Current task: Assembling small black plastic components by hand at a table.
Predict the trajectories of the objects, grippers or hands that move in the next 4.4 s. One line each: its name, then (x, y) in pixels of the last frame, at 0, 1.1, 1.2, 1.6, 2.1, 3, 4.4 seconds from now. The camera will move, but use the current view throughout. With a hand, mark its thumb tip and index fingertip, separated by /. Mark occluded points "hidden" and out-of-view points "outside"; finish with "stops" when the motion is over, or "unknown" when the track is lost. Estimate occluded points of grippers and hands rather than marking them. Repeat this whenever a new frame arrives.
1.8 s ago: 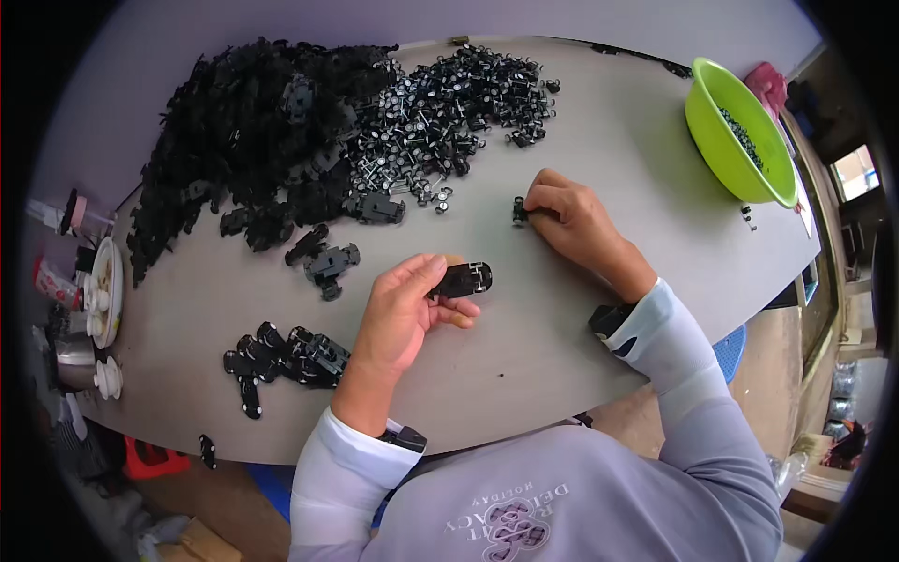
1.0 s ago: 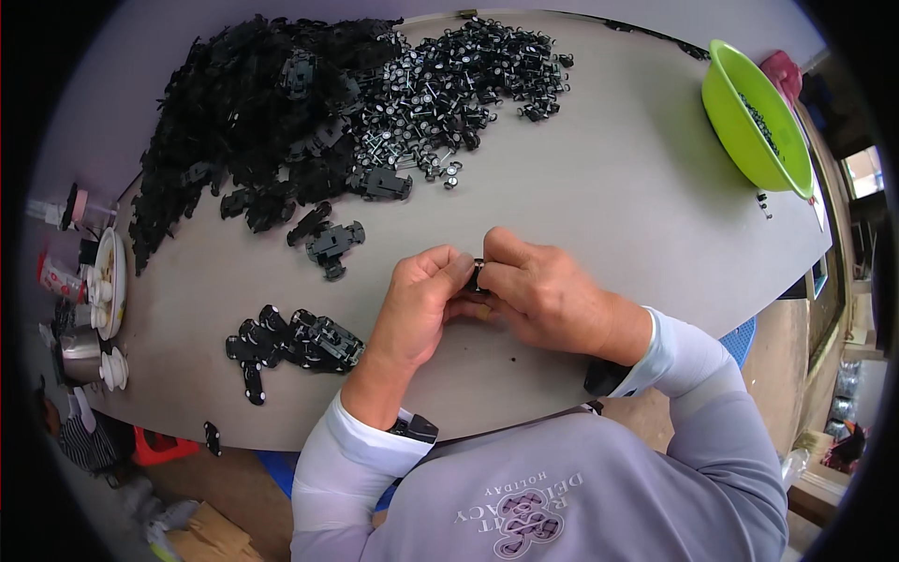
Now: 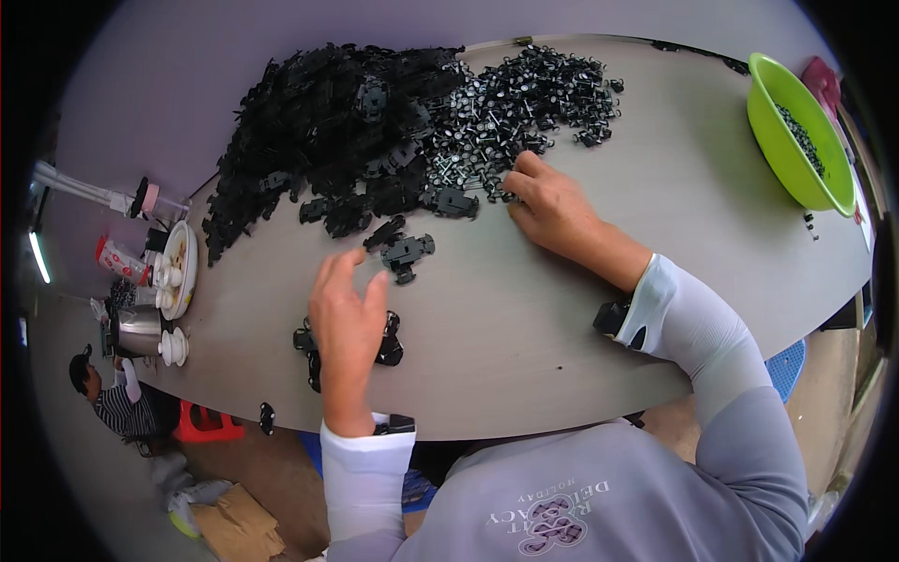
black toy car chassis: (407, 251) (490, 275) (494, 272) (497, 274) (501, 296) (514, 280) (512, 284)
metal axle with wheels: hidden (570, 224) (570, 224) (549, 260) (531, 308) (542, 277) (526, 289)
left hand: (378, 280)/(359, 257) (498, 283)/(501, 263) (509, 291)/(508, 250) (509, 284)/(506, 254) (514, 305)/(511, 275) (522, 294)/(521, 283) (508, 285)/(511, 281)
right hand: (516, 207)/(517, 194) (568, 239)/(569, 210) (568, 234)/(570, 209) (562, 277)/(557, 260) (547, 325)/(542, 318) (556, 293)/(554, 279) (585, 178)/(579, 164)

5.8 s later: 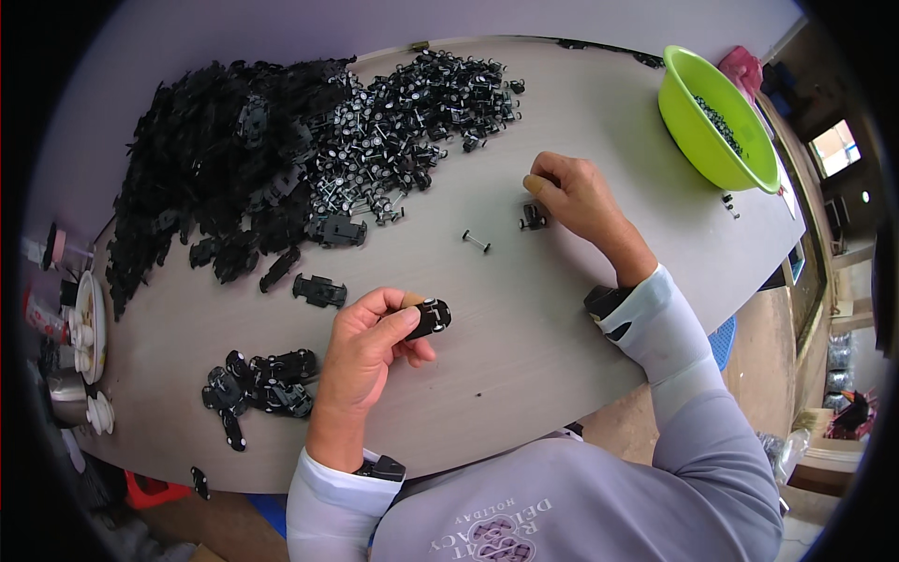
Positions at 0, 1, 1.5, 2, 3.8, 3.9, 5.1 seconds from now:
black toy car chassis: (319, 291) (319, 291) (319, 291) (319, 291) (410, 291) (408, 291) (419, 317)
small wheeled motor unit: (534, 216) (430, 309) (431, 311) (434, 312) hidden hidden hidden
metal axle with wheels: (476, 242) (476, 242) (476, 242) (476, 242) (489, 266) (488, 267) (447, 301)
left hand: (413, 309)/(422, 310) (395, 291)/(430, 290) (402, 292)/(421, 312) (413, 301)/(431, 322) (424, 304)/(417, 295) (421, 303)/(414, 293) (427, 306)/(431, 311)
right hand: (543, 192)/(543, 191) (451, 324)/(448, 315) (438, 339)/(455, 323) (449, 328)/(454, 322) (495, 279)/(473, 259) (494, 280)/(473, 259) (438, 344)/(448, 332)

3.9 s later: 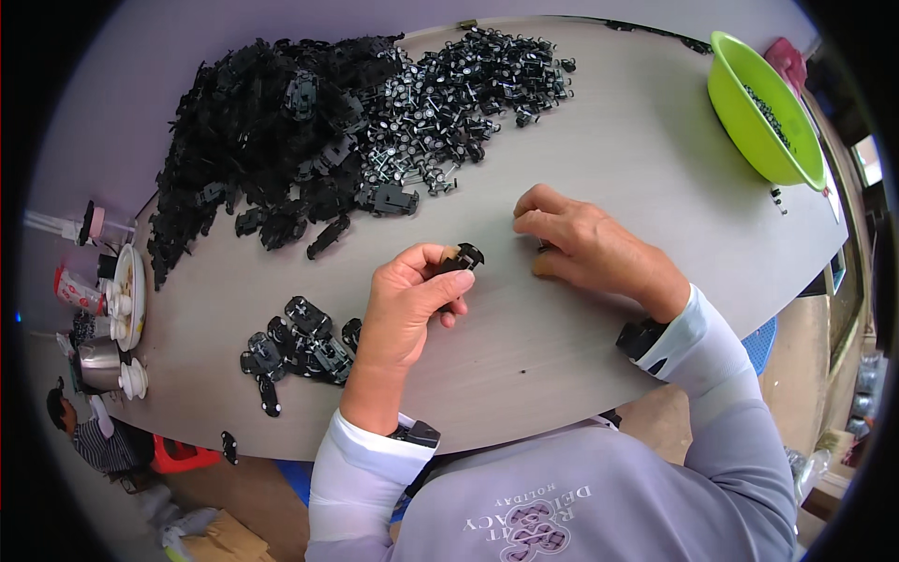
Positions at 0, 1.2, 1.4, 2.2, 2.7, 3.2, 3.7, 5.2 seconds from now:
black toy car chassis: (458, 261) (467, 288) (471, 282) (486, 280) (471, 268) (476, 281) (421, 301) (326, 327)
black toy car chassis: (391, 201) (391, 201) (391, 201) (391, 201) (391, 201) (391, 201) (391, 201) (442, 270)
metal axle with wheels: (539, 242) (497, 274) (489, 280) hidden hidden hidden hidden hidden
left hand: (470, 275)/(464, 265) (477, 277)/(480, 283) (477, 274)/(480, 276) (472, 261)/(489, 260) (448, 255)/(477, 254) (469, 267)/(473, 286) (429, 298)/(405, 303) (444, 261)/(442, 245)
right hand: (545, 256)/(525, 234) (485, 317)/(496, 305) (515, 215)/(517, 198) (485, 169)/(481, 156) (504, 278)/(500, 274) (493, 296)/(501, 290) (534, 163)/(526, 152) (498, 216)/(487, 207)

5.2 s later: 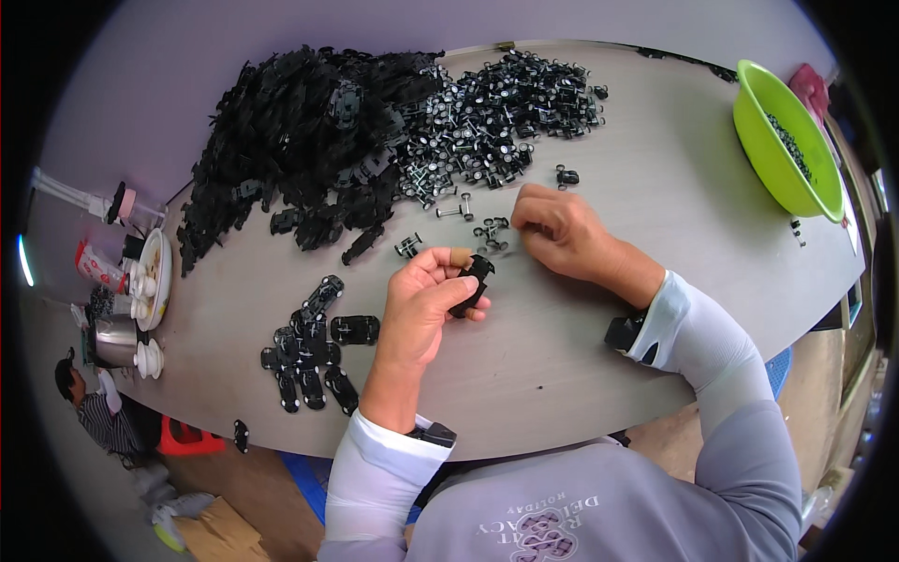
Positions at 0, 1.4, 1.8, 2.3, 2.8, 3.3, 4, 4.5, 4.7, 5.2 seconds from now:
black toy car chassis: (471, 284) (473, 291) (492, 293) (492, 294) (480, 277) (501, 298) (498, 301) (499, 301) (498, 300) (499, 289)
small wheeled motor unit: (566, 177) (566, 177) (566, 177) (566, 177) (566, 177) (566, 177) (566, 177) (566, 177) (566, 177) (516, 285)
metal axle with wheels: hidden (519, 230) (515, 273) (520, 283) (521, 281) (517, 301) (521, 299) (517, 300) (516, 301) hidden
left hand: (473, 276)/(472, 260) (480, 271)/(479, 273) (490, 286)/(491, 282) (495, 279)/(499, 263) (490, 284)/(470, 261) (500, 288)/(490, 280) (496, 284)/(505, 293) (491, 284)/(503, 293) (492, 284)/(505, 289) (470, 264)/(509, 271)
right hand: (526, 236)/(517, 227) (527, 246)/(521, 215) (528, 292)/(516, 262) (533, 297)/(518, 269) (533, 299)/(520, 273) (533, 315)/(517, 293) (529, 315)/(525, 297) (522, 329)/(530, 314) (557, 234)/(561, 215) (535, 290)/(534, 281)

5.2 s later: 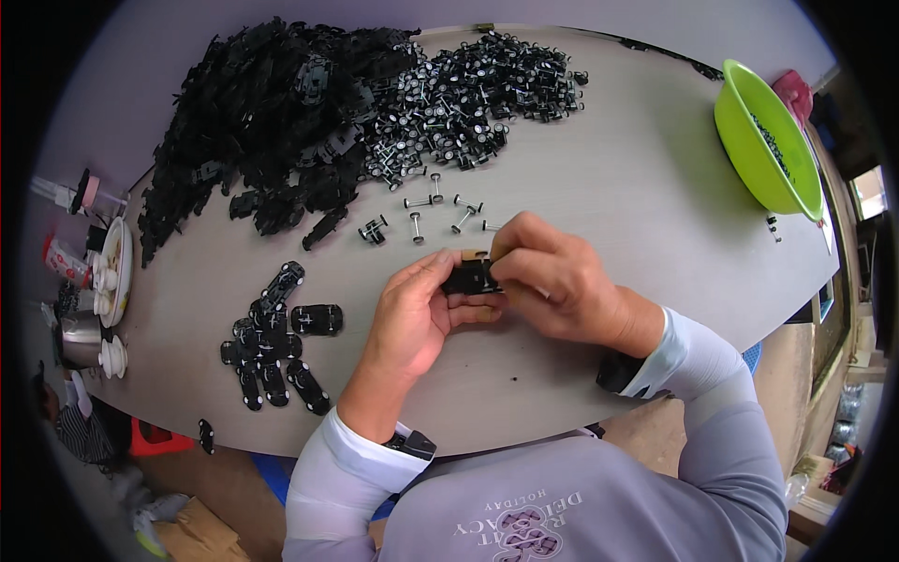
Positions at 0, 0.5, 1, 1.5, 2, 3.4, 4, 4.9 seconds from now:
black toy car chassis: (471, 277) (475, 286) (477, 281) (340, 350) hidden hidden hidden hidden
black toy car chassis: (324, 228) (324, 228) (324, 228) (324, 228) (324, 228) (428, 273) (455, 284) (463, 304)
metal axle with wheels: (490, 226) (490, 226) (490, 226) (491, 218) (503, 233) (500, 266) (518, 272) hidden
left hand: (439, 250)/(479, 258) (460, 260)/(476, 279) (487, 285)/(471, 297) (348, 350)/(335, 348) (401, 245)/(388, 217) (421, 260)/(428, 234) (461, 289)/(457, 280) (461, 277)/(471, 287)
right hand: (509, 278)/(508, 269) (486, 316)/(502, 296) (504, 299)/(500, 293) (496, 227)/(489, 210) (513, 237)/(504, 228) (515, 279)/(501, 258) (531, 279)/(510, 265) (480, 311)/(482, 291)

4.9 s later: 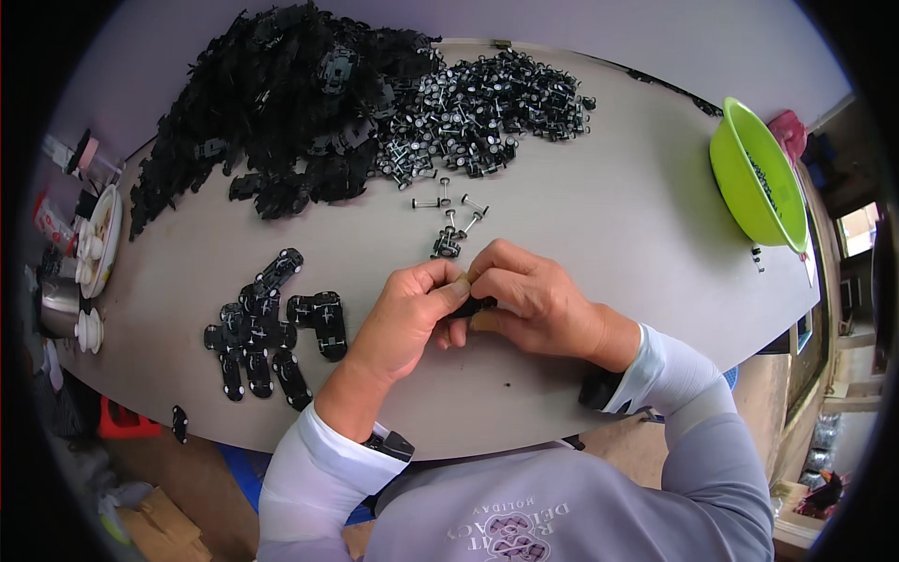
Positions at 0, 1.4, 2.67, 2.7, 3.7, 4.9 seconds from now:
black toy car chassis: (469, 305) (467, 283) (459, 280) (460, 280) (454, 290) hidden
small wheeled motor unit: hidden (542, 196) (474, 277) (474, 277) hidden hidden
left hand: (466, 279)/(473, 291) (462, 272)/(466, 277) (440, 244)/(476, 265) (440, 244)/(476, 263) (479, 290)/(451, 302) (379, 221)/(365, 208)
right hand: (480, 315)/(485, 295) (569, 201)/(564, 197) (497, 289)/(486, 282) (496, 289)/(485, 281) (490, 304)/(476, 292) (503, 227)/(499, 223)

